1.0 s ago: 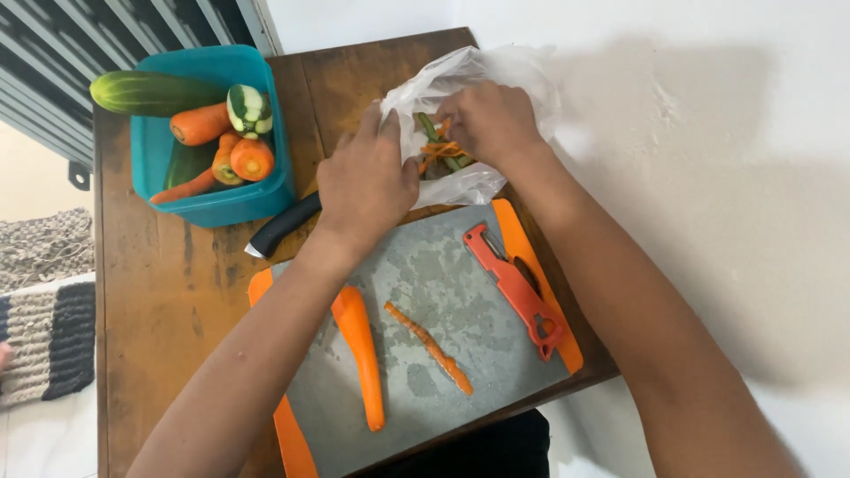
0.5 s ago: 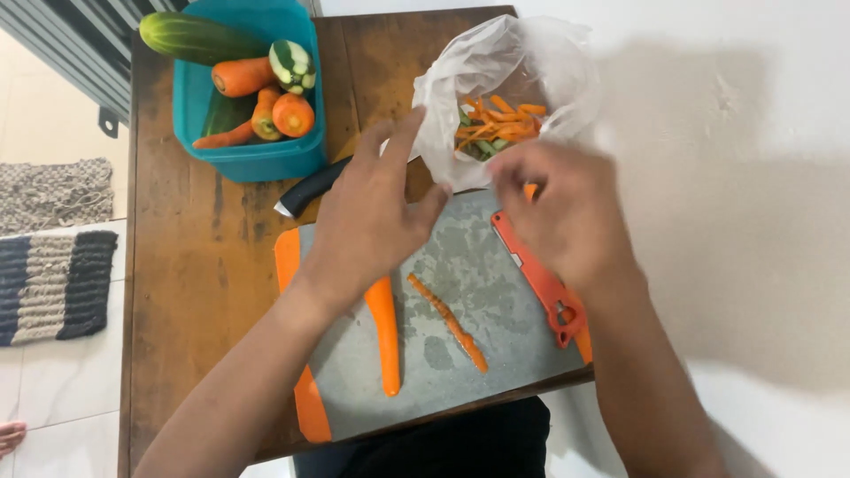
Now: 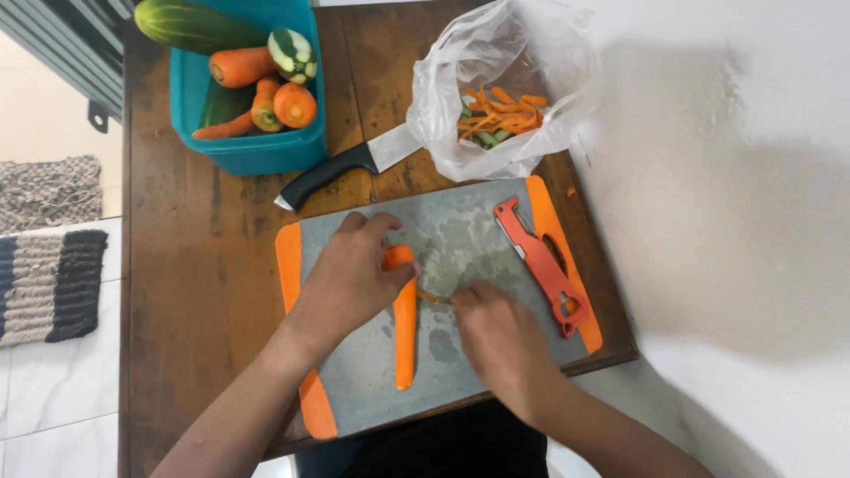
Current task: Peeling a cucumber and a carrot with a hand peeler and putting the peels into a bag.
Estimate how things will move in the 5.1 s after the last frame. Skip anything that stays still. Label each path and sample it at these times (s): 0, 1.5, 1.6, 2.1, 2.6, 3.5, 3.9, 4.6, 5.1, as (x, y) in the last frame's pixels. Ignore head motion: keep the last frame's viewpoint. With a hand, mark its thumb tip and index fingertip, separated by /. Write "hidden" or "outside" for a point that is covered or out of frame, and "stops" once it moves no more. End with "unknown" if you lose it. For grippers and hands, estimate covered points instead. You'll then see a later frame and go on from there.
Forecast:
left hand: (412, 268)/(401, 230) (475, 119)/(458, 22) (475, 96)/(462, 17) (447, 168)/(414, 153) (417, 284)/(391, 248) (412, 292)/(403, 237) (389, 283)/(396, 226) (356, 284)/(408, 254) (386, 307)/(418, 303)
right hand: (473, 310)/(462, 310) (521, 44)/(512, 47) (517, 53)/(510, 50) (532, 65)/(520, 66) (494, 293)/(494, 292) (493, 365)/(480, 338) (478, 398)/(476, 397) (648, 145)/(650, 140) (500, 64)/(498, 30)

